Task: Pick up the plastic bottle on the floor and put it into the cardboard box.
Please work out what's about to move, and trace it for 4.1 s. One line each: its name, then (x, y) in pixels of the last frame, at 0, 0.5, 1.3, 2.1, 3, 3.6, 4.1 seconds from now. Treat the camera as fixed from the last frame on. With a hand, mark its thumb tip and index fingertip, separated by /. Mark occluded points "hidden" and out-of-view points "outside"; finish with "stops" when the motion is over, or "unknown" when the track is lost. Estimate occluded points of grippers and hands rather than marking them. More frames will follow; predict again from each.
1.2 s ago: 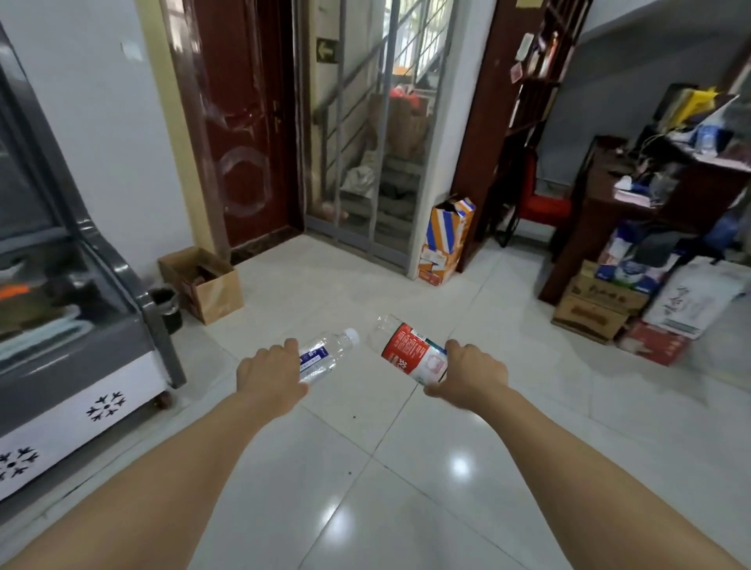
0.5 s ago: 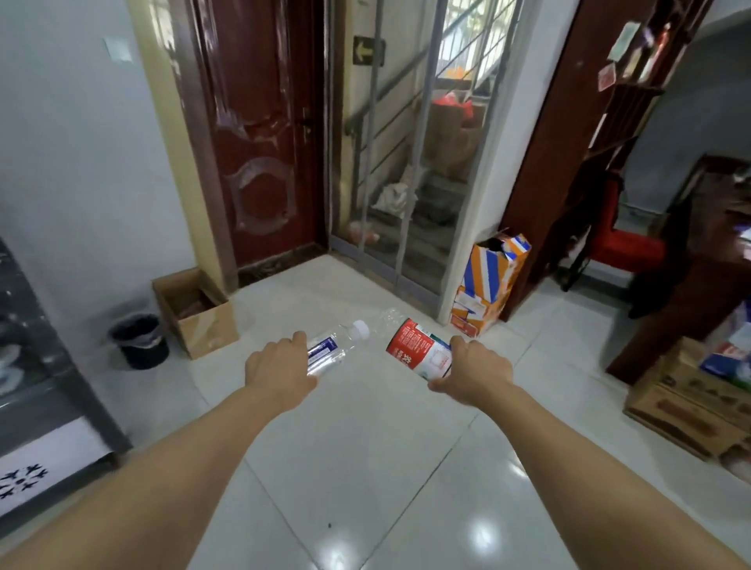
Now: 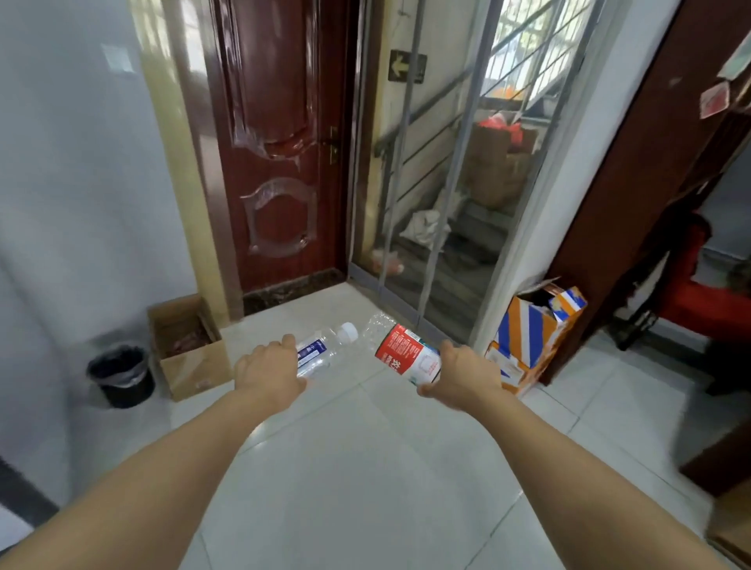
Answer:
clear plastic bottle with blue label: (313, 351) (342, 253) (277, 214) (212, 209) (179, 284) (187, 336) (195, 353)
clear plastic bottle with red label: (406, 351) (404, 250) (319, 201) (231, 190) (171, 265) (178, 326) (179, 347)
left hand: (305, 374)/(290, 345) (339, 266)/(326, 250) (279, 222)/(262, 213) (219, 213)/(200, 210) (187, 281)/(177, 290) (196, 332)/(189, 342) (205, 351)/(192, 362)
right hand: (416, 387)/(435, 353) (413, 268)/(423, 250) (331, 211)/(332, 199) (245, 194)/(238, 187) (185, 260)/(172, 260) (187, 320)/(175, 320) (190, 341)/(173, 340)

